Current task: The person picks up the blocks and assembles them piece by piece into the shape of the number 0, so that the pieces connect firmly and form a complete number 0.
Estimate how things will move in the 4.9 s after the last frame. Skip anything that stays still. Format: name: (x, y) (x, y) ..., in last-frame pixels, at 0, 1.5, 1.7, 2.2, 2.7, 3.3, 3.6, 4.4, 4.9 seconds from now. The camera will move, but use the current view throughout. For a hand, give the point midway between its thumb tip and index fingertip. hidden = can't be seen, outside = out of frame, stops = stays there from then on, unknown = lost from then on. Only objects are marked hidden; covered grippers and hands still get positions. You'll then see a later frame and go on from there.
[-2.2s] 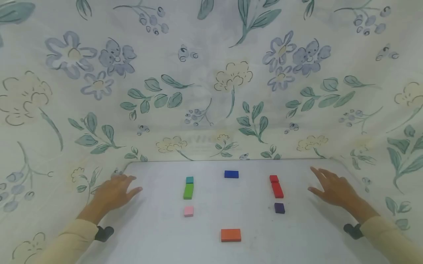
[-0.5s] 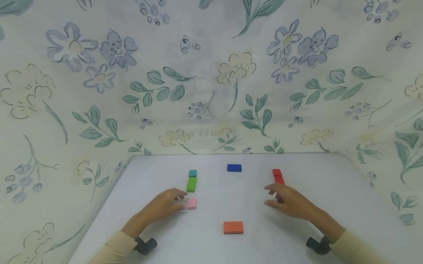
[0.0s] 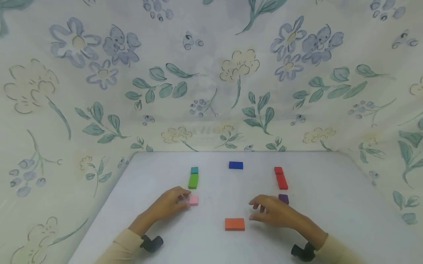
small pink square block: (194, 199) (218, 208) stops
left hand: (180, 198) (205, 207) stops
right hand: (238, 211) (229, 217) stops

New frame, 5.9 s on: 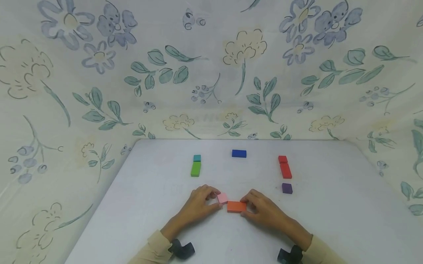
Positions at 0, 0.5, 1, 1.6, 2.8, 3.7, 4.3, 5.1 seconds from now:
small purple square block: (287, 188) (287, 188) (287, 188) (288, 189) (287, 188) (264, 196) (254, 199) (252, 200)
right hand: (230, 207) (229, 205) (249, 192) (280, 183) (278, 189) (255, 197) (246, 200) (244, 201)

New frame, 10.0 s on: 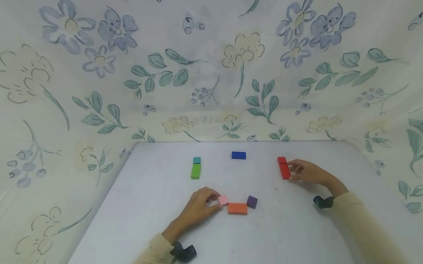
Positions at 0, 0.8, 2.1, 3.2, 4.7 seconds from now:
long red rectangular block: (285, 172) (285, 172) (255, 184) (252, 186) (251, 187)
right hand: (275, 171) (275, 172) (247, 185) (244, 186) (244, 187)

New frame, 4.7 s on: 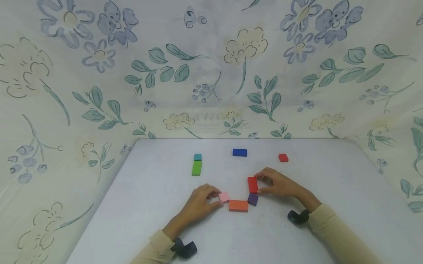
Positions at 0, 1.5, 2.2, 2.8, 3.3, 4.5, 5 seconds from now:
left hand: (211, 197) (211, 197) (211, 196) (205, 188) (185, 172) stops

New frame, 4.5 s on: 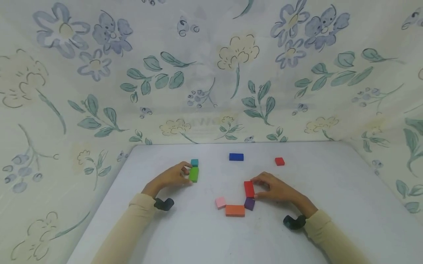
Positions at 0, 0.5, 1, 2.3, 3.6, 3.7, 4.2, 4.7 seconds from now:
lime green rectangular block: (194, 175) (194, 176) (208, 180) (216, 187) (219, 188) stops
left hand: (182, 173) (182, 176) (195, 180) (202, 185) (206, 187) stops

